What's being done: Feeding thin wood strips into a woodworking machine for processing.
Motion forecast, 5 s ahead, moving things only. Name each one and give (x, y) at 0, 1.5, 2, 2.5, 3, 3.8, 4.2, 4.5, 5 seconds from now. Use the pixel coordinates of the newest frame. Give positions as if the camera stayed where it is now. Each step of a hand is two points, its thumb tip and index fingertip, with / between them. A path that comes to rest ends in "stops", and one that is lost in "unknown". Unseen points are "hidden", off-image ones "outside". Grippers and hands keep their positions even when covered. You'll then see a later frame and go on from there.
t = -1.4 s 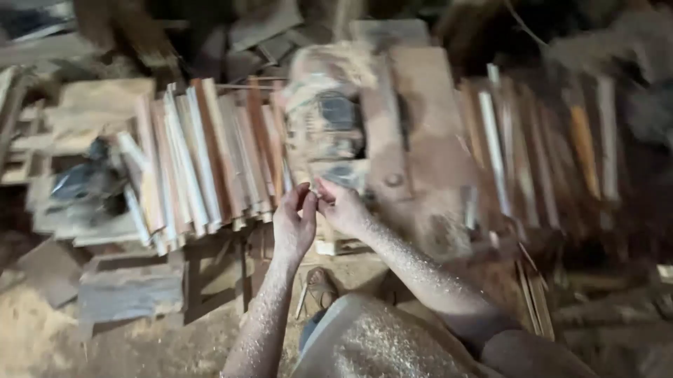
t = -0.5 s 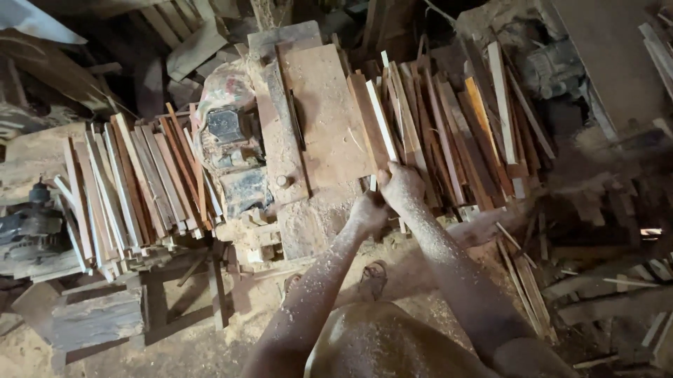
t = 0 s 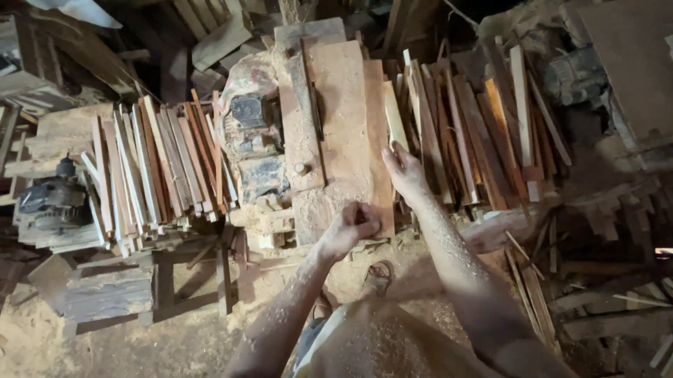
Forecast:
wide tan wooden slat: (377, 147) (335, 182) (333, 158) (328, 139) (327, 139) (346, 142) (339, 201) (339, 199) (343, 187)
left hand: (380, 223)/(373, 214) (334, 252)/(333, 237) (352, 242)/(338, 195) (323, 196)/(330, 156) (343, 211)/(328, 188) (349, 250)/(339, 226) (370, 269)/(360, 261) (380, 278)/(365, 253) (365, 266)/(353, 239)
right hand: (385, 148)/(394, 143) (332, 169)/(339, 165) (340, 176)/(345, 172) (337, 158)/(343, 155) (338, 163)/(342, 161) (347, 161)/(348, 163) (335, 188)/(340, 186) (334, 185)/(339, 182) (331, 173)/(339, 171)

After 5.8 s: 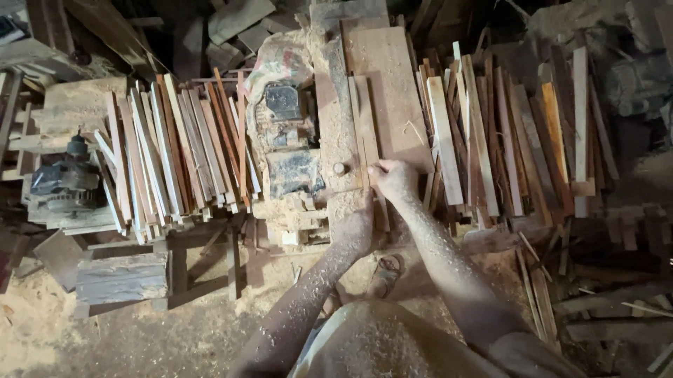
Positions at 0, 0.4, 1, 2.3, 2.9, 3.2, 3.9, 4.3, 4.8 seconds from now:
wide tan wooden slat: (367, 152) (365, 137) (388, 218) (373, 202) (365, 170) (365, 157) (362, 116) (370, 178) (371, 193)
left hand: (385, 239)/(370, 190) (375, 217)/(370, 176) (402, 287)/(389, 273) (393, 281)/(382, 256) (366, 246)/(374, 212) (398, 253)/(380, 196) (376, 205)/(365, 159) (397, 252)/(380, 219) (380, 250)/(371, 235)
right hand: (365, 170)/(373, 164) (363, 153)/(371, 149) (393, 225)/(400, 215) (360, 186)/(368, 178) (352, 152)/(360, 154) (366, 186)/(371, 185) (363, 145)/(368, 145) (373, 213)/(377, 216) (387, 204)/(388, 191)

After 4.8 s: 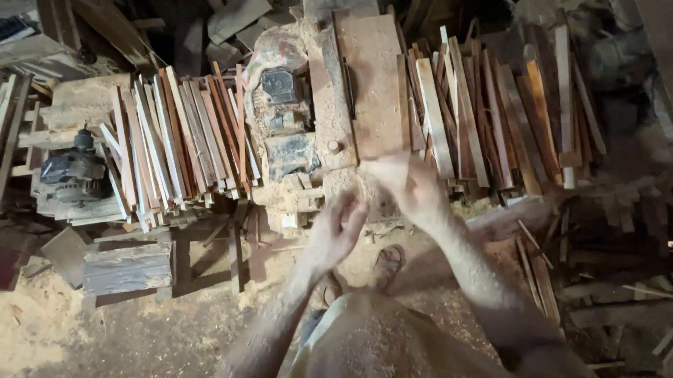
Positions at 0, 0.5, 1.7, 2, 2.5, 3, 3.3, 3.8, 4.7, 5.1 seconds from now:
wide tan wooden slat: (366, 170) (367, 184) (356, 127) (354, 118) (364, 175) (386, 155) (384, 162) (212, 123) (153, 137) (153, 137)
narrow brown wood strip: (404, 107) (404, 107) (404, 107) (404, 107) (404, 107) (398, 124) (397, 161) (232, 121) hidden hidden
left hand: (370, 206)/(363, 197) (400, 257)/(388, 238) (384, 221)/(371, 193) (365, 193)/(366, 181) (390, 253)/(377, 248) (401, 224)/(391, 224) (398, 235)/(390, 232) (245, 195)/(239, 194) (182, 170)/(180, 165) (337, 146)/(334, 132)
right hand: (378, 169)/(379, 158) (361, 170)/(367, 166) (356, 160)/(365, 158) (356, 146)/(361, 145) (369, 217)/(376, 220) (391, 191)/(401, 186) (392, 228)/(405, 232) (250, 189)/(263, 191) (194, 185)/(202, 182) (345, 139)/(344, 124)

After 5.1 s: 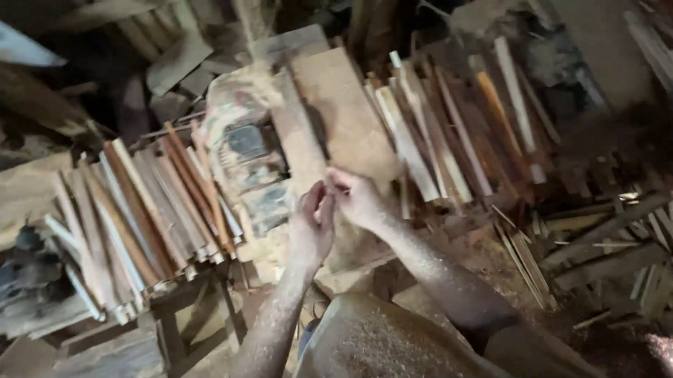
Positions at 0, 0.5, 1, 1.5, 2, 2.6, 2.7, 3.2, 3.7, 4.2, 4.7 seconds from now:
pale cream wooden slat: (407, 144) (407, 144) (402, 133) (402, 132) (402, 145) (398, 160) (389, 168) (373, 191) (359, 203) (345, 196) (339, 180)
wide orange-brown board: hidden hidden (430, 123) (424, 128) (426, 132) (438, 134) stops
left hand: (328, 199)/(321, 184) (444, 173)/(428, 165) (456, 180)/(430, 170) (423, 184)/(408, 177) (428, 178)/(425, 174) (404, 211)/(413, 192) (400, 216)/(409, 199) (412, 241)/(391, 218) (384, 263)/(370, 253) (377, 275)/(357, 241) (377, 252)/(355, 211)
right hand: (330, 185)/(326, 169) (422, 153)/(432, 145) (454, 133)/(462, 122) (429, 150)/(437, 139) (432, 154)/(441, 139) (401, 163)/(401, 164) (385, 173)/(388, 164) (376, 190)/(371, 187) (356, 200)/(359, 193) (343, 195)/(345, 189) (335, 174)/(338, 168)

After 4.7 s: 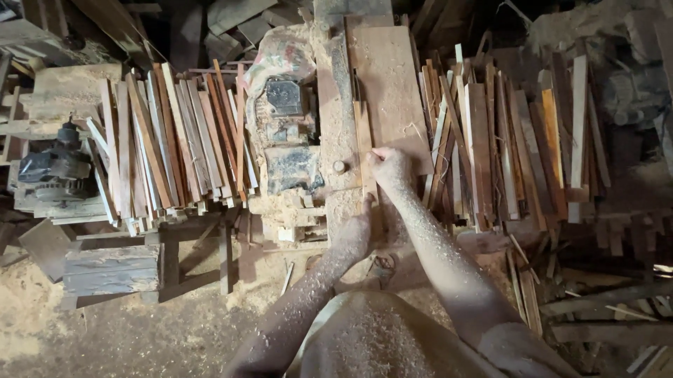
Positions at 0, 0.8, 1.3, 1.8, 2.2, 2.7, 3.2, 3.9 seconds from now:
pale cream wooden slat: (366, 163) (362, 123) (383, 221) (376, 199) (369, 182) (366, 149) (365, 128) (343, 180)
left hand: (382, 244)/(373, 198) (367, 190)/(363, 154) (382, 240)/(387, 257) (393, 267)/(370, 228) (374, 265)/(374, 220) (374, 229)/(372, 189) (378, 207)/(370, 158) (365, 249)/(360, 243)
right hand: (364, 156)/(369, 152) (364, 144)/(368, 142) (389, 217)/(378, 206) (373, 192)/(376, 185) (364, 175)/(369, 169) (364, 181)/(369, 174) (365, 151)/(370, 147) (353, 222)/(354, 213)

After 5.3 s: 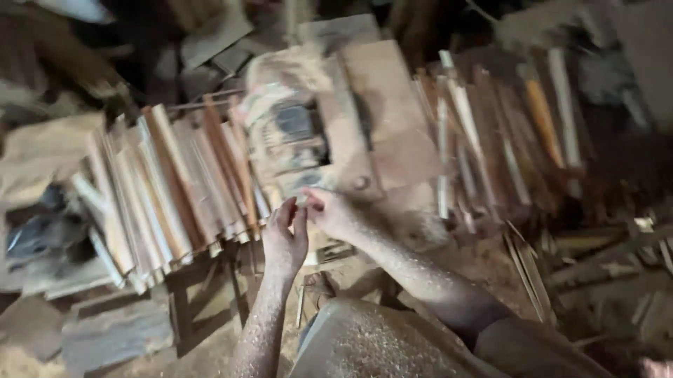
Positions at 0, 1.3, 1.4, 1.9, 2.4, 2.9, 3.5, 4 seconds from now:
wide orange-brown board: hidden (481, 129) (487, 124) (540, 129) stops
bundle of thin wood offcuts: hidden (463, 135) (463, 135) (451, 131) (455, 127) (476, 130) (442, 136) (488, 136)
left hand: (300, 210)/(294, 199) (472, 169)/(476, 158) (475, 181)/(479, 169) (451, 201)/(427, 178) (477, 196)/(450, 185) (524, 170)/(485, 186) (466, 195)/(449, 191) (519, 196)/(510, 192)
right hand: (306, 208)/(298, 190) (484, 181)/(487, 173) (492, 173)/(498, 167) (480, 177)/(483, 170) (463, 176)/(472, 173) (502, 152)/(469, 165) (452, 179)/(450, 183) (472, 172)/(494, 186)

